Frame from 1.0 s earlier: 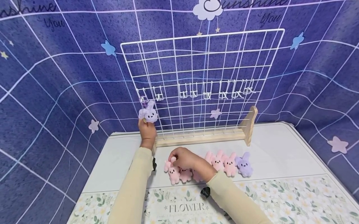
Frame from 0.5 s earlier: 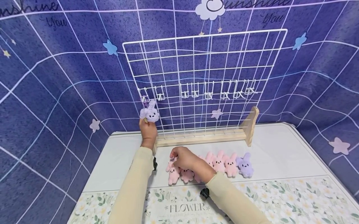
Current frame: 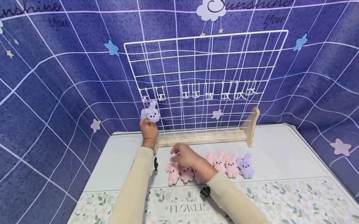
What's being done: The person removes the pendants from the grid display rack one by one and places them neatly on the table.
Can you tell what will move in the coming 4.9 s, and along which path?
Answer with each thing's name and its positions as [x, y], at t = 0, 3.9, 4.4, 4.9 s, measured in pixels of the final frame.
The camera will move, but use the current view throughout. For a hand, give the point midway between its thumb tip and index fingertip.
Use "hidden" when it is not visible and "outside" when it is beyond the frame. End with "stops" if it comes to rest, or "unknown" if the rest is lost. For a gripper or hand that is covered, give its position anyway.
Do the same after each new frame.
purple plush bunny pendant: [153, 114] [152, 121] [152, 122] [153, 126]
right hand: [168, 158] [149, 115] [149, 115] [148, 119]

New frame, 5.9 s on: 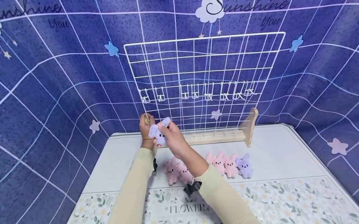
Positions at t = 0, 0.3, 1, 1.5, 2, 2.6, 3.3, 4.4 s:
purple plush bunny pendant: [160, 134] [162, 138] [165, 141] [162, 148] [162, 158] [161, 165] [164, 170] [162, 172]
right hand: [154, 126] [156, 130] [158, 134] [158, 143] [158, 151] [158, 157] [159, 163] unknown

